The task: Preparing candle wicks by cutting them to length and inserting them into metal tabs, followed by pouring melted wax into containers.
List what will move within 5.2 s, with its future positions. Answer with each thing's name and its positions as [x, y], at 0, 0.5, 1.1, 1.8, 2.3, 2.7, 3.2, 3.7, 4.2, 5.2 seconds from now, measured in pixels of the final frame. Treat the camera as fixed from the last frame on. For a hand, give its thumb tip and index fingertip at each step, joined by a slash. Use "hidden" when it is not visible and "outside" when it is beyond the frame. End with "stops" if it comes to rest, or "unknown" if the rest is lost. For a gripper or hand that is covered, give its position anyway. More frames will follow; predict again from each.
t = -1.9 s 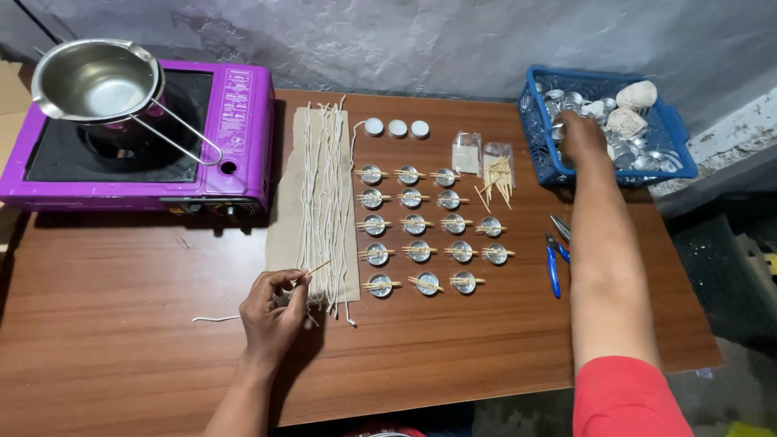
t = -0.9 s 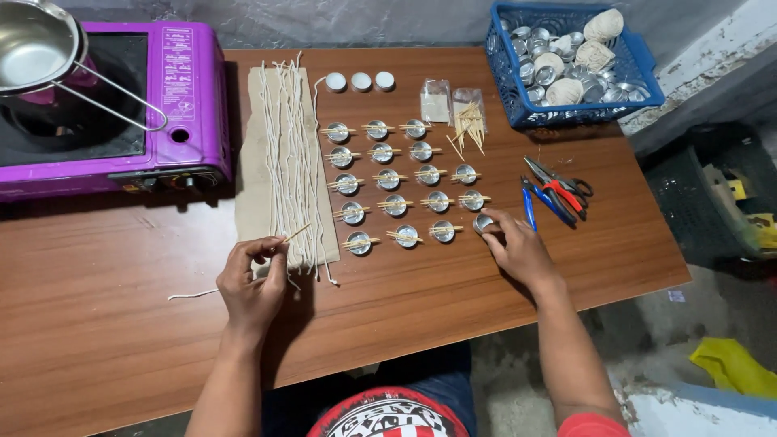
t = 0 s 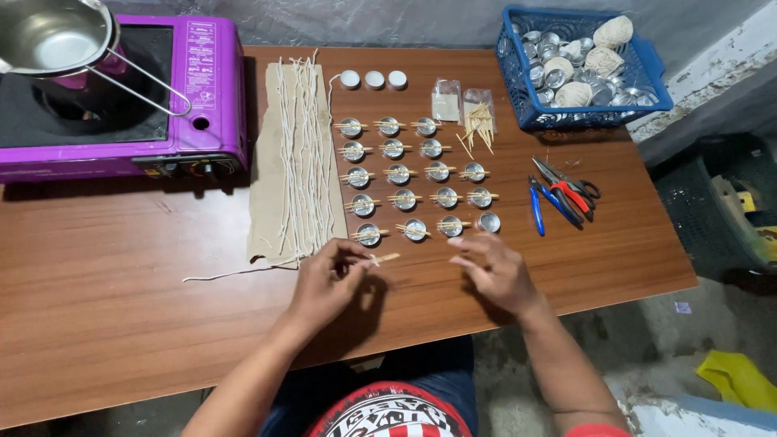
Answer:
wick with toothpick holder: [380, 260] [413, 276] [488, 224] [484, 226] [490, 225] stops
left hand: [369, 264]/[365, 254] [403, 279]/[397, 268] [260, 244]/[256, 246] [264, 245]/[258, 247] [263, 250]/[258, 251] [264, 249]/[259, 251] [256, 251]/[251, 252] [258, 251]/[254, 251] [253, 264]/[249, 262] [155, 276]/[149, 268]
right hand: [451, 260]/[452, 244] [429, 278]/[424, 273] [503, 222]/[504, 203] [472, 230]/[476, 209] [427, 234]/[422, 206] [423, 244]/[417, 204] [447, 243]/[448, 196] [410, 254]/[416, 200] [405, 253]/[409, 200] [474, 213]/[480, 192]

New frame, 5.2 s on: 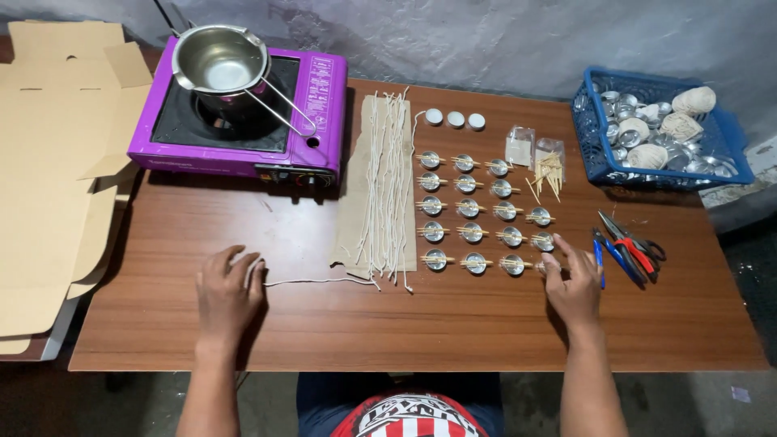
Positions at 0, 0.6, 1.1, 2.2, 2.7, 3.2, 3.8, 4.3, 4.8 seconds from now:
steel melting pot with wire handle: [220, 61] [220, 61] [229, 85] [224, 63] [221, 58] [217, 47] [304, 49] [447, 75] [499, 121]
left hand: [260, 265]/[257, 258] [204, 256]/[202, 252] [198, 259]/[200, 252] [199, 259]/[199, 252] [198, 258]/[199, 251] [197, 256]/[198, 251] [199, 258]/[196, 253] [213, 245]/[209, 243] [217, 203]/[215, 208]
right hand: [544, 256]/[553, 237] [324, 105]/[320, 115] [272, 107]/[266, 125] [254, 99]/[255, 106] [247, 104]/[251, 102] [250, 89]/[254, 87] [352, 105]/[348, 102] [492, 137]/[483, 128] [525, 179]/[515, 169]

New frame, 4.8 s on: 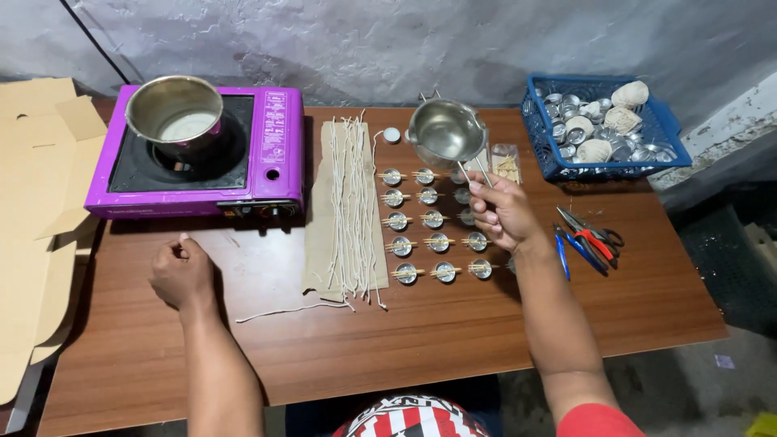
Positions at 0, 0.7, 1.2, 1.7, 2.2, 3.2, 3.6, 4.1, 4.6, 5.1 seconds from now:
steel melting pot with wire handle: [446, 132] [447, 144] [444, 143] [440, 146] [437, 147] stops
left hand: [183, 242]/[181, 247] [197, 241]/[194, 246] [201, 240]/[198, 244] [203, 241]/[201, 244] stops
right hand: [473, 185]/[463, 176] [456, 195]/[452, 185] [452, 195]/[448, 185] [448, 194]/[446, 186] [444, 194]/[444, 186] stops

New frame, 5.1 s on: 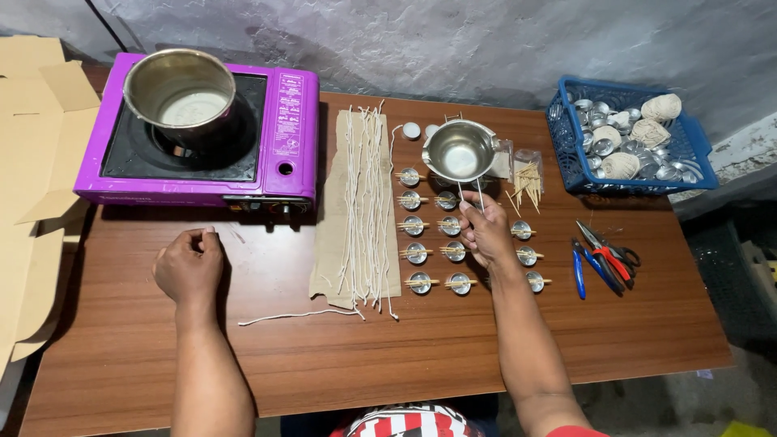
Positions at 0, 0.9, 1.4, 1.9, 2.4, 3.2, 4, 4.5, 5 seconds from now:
steel melting pot with wire handle: [460, 152] [459, 152] [459, 151] [459, 152] [460, 151] [458, 151] [468, 153] [493, 159] [501, 159]
right hand: [464, 204]/[465, 194] [465, 204]/[465, 194] [464, 205]/[464, 194] [464, 205]/[464, 195] [464, 206]/[465, 194] [464, 205]/[464, 194] [473, 207]/[472, 196] [494, 211]/[493, 200] [496, 212]/[494, 202]

